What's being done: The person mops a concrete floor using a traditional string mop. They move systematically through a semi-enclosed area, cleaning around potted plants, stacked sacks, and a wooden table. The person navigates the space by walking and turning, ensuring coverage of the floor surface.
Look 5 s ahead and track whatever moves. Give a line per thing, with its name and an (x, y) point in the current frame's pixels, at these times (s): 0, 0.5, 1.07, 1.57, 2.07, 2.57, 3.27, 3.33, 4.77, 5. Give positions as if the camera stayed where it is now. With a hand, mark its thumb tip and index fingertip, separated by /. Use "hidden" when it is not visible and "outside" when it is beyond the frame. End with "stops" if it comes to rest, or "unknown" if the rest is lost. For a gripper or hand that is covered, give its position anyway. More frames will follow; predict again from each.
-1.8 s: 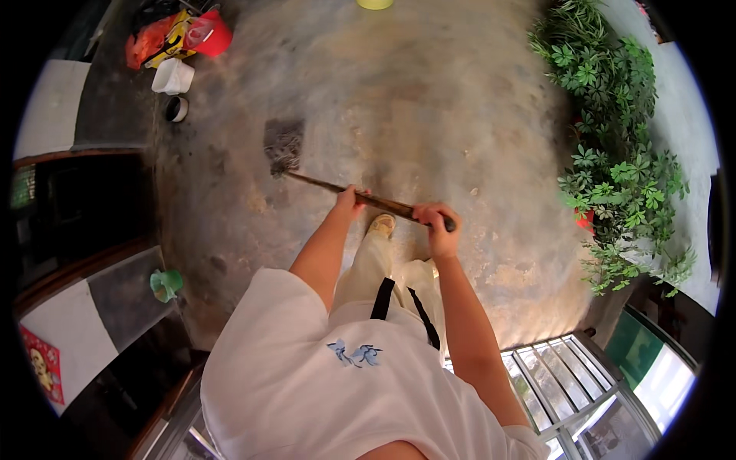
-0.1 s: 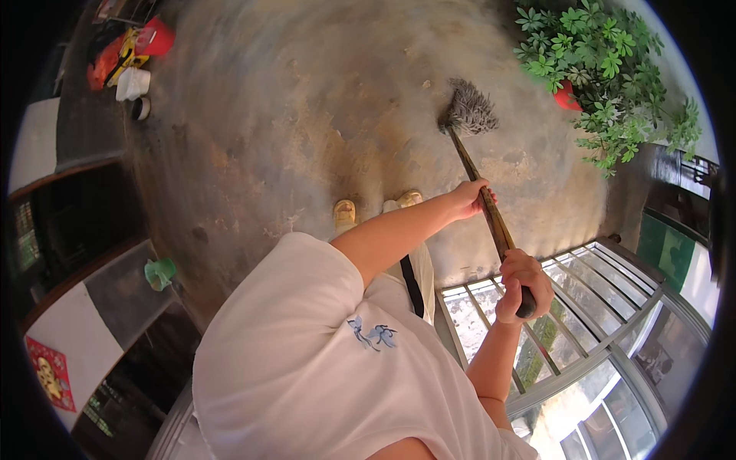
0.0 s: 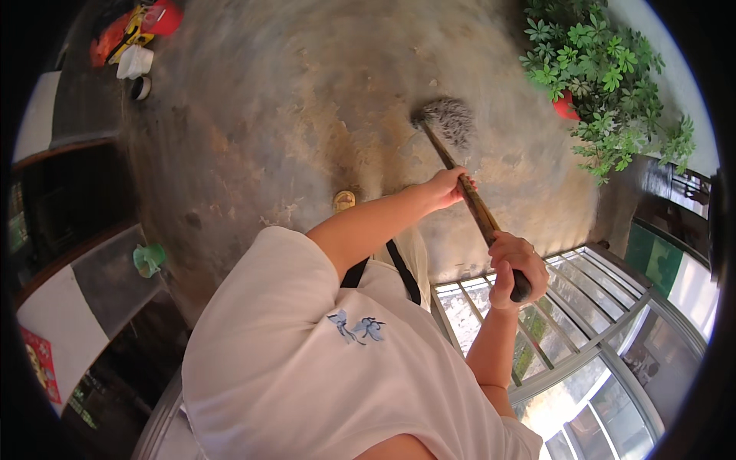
string mop with wooden handle: (449, 162) (258, 217) (309, 226) (526, 218) (604, 230) (586, 255) (443, 330) (421, 327) (615, 274) (626, 255)
left hand: (466, 169)/(466, 176) (293, 196)/(298, 198) (331, 203)/(339, 205) (509, 203)/(513, 214) (576, 227)/(575, 227) (559, 242)/(558, 240) (409, 292)/(410, 287) (390, 285)/(391, 280) (593, 258)/(595, 254) (608, 241)/(607, 239)
right hand: (507, 258)/(505, 262) (311, 233)/(315, 238) (393, 206)/(395, 215) (603, 264)/(599, 270) (610, 285)/(609, 286) (584, 294)/(582, 293) (464, 353)/(464, 351) (452, 342)/(453, 340) (652, 255)/(651, 260) (649, 242)/(649, 247)

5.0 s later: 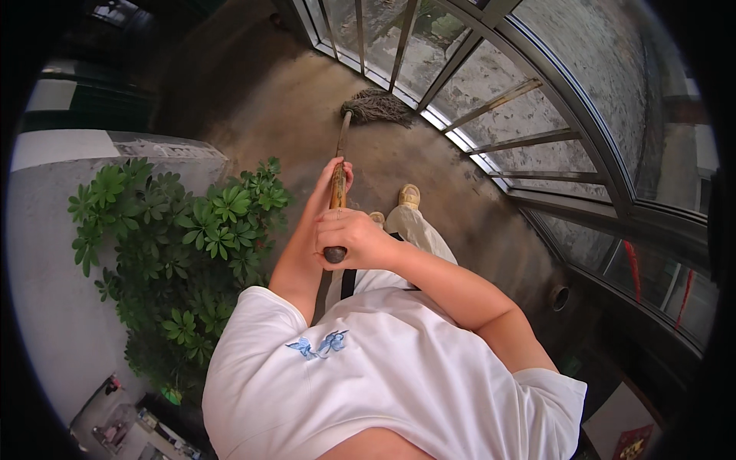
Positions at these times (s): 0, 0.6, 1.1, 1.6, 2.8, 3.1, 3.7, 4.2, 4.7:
string mop with wooden handle: (342, 154) (279, 126) (253, 123) (175, 76) (120, 45) (124, 32) outside outside outside
left hand: (344, 157)/(344, 164) (303, 124)/(306, 125) (276, 144)/(279, 140) (201, 94)/(203, 87) (140, 41)/(144, 40) (144, 25)/(145, 24) (181, 14)/(180, 13) outside outside
right hand: (327, 257)/(331, 248) (310, 43)/(319, 50) (196, 75)/(202, 73) (139, 50)/(145, 45) (113, 18)/(116, 17) outside outside outside unknown

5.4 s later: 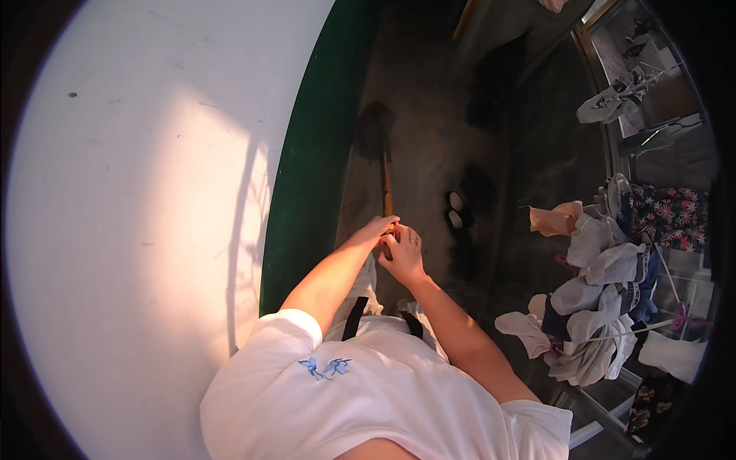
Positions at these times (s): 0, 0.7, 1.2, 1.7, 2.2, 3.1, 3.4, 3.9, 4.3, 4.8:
string mop with wooden handle: (388, 190) (397, 65) (408, 14) outside (452, 14) (525, 64) (522, 73) (490, 75) (463, 87) (434, 180)
left hand: (397, 216)/(396, 225) (399, 94)/(398, 102) (411, 39)/(410, 44) (425, 7)/(421, 11) (446, 30)/(445, 31) (515, 104)/(511, 106) (510, 114)/(507, 113) (474, 110)/(469, 111) (450, 111)/(443, 112) (423, 187)/(415, 186)
right hand: (384, 253)/(386, 243) (392, 102)/(392, 86) (409, 32)/(402, 23) outside outside (534, 16)/(530, 17) (530, 25)/(520, 23) (534, 59)/(522, 52) (502, 101)/(489, 91) (445, 233)/(436, 206)

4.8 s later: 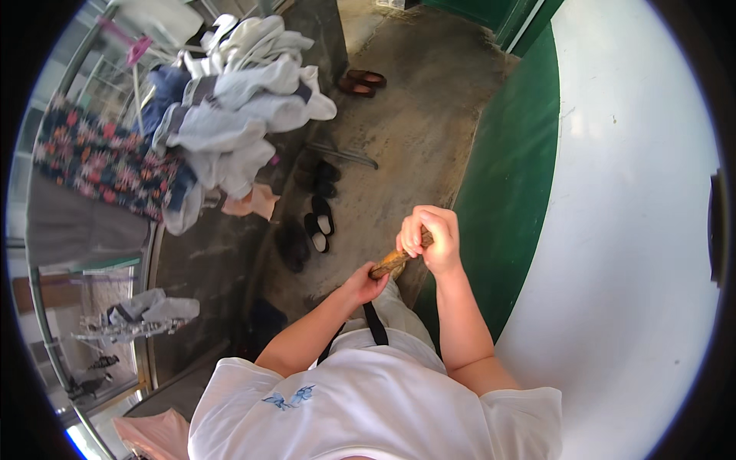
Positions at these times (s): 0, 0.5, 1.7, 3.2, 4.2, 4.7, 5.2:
string mop with wooden handle: (382, 268) (448, 142) (456, 8) outside (604, 58) (639, 95) (658, 131)
left hand: (376, 263)/(384, 265) (446, 151)/(443, 155) (460, 30)/(460, 31) (501, 13)/(501, 12) (585, 65)/(584, 66) (623, 105)/(622, 103) (647, 142)/(646, 141)
right hand: (421, 215)/(422, 242) (473, 146)/(477, 154) (462, 14)/(463, 10) outside (627, 54)/(627, 55) (658, 92)/(658, 92) (670, 124)/(671, 125)

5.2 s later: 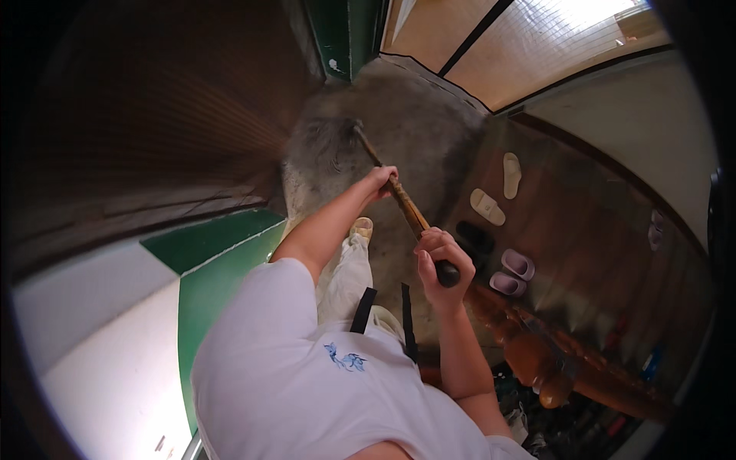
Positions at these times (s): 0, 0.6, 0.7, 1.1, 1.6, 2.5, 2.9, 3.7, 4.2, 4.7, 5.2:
string mop with wooden handle: (392, 184) (443, 173) (446, 184) (397, 285) (329, 358) (496, 204) (464, 116) (499, 28) outside outside outside
tan mesh door curtain with dark seam: (486, 32) (486, 32) (486, 32) (486, 32) (486, 32) (486, 32) (486, 32) outside (649, 66) (590, 3) (590, 3)
left hand: (396, 172)/(394, 178) (447, 179)/(448, 182) (451, 184)/(451, 187) (410, 254)/(411, 256) (328, 342)/(331, 341) (483, 186)/(484, 192) (466, 141)/(464, 149) outside (629, 20)/(637, 28) outside outside
right hand: (421, 252)/(430, 262) (477, 266)/(478, 270) (509, 275)/(507, 279) (511, 302)/(503, 306) (336, 353)/(342, 357) (532, 256)/(531, 256) (460, 155)/(461, 157) (486, 33)/(491, 39) outside/(529, 0) outside outside

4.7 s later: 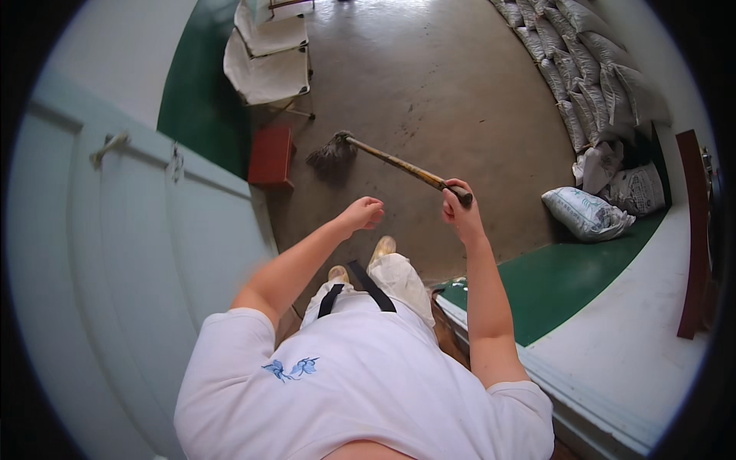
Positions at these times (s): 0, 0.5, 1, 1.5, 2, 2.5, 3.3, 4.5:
string mop with wooden handle: (391, 160) (394, 107) (446, 74) (511, 58) (535, 97) (531, 176) (466, 188) (552, 100)
left hand: (381, 204)/(382, 204) (386, 117)/(392, 123) (436, 104)/(436, 105) (489, 84)/(490, 87) (517, 118)/(515, 120) (510, 205)/(501, 207) (427, 228)/(427, 223) (537, 116)/(535, 115)
right hand: (448, 194)/(447, 184) (429, 97)/(431, 92) (511, 49)/(513, 56) (557, 44)/(557, 47) (574, 103)/(571, 104) (541, 165)/(539, 162) (522, 163)/(519, 164) (556, 82)/(557, 82)

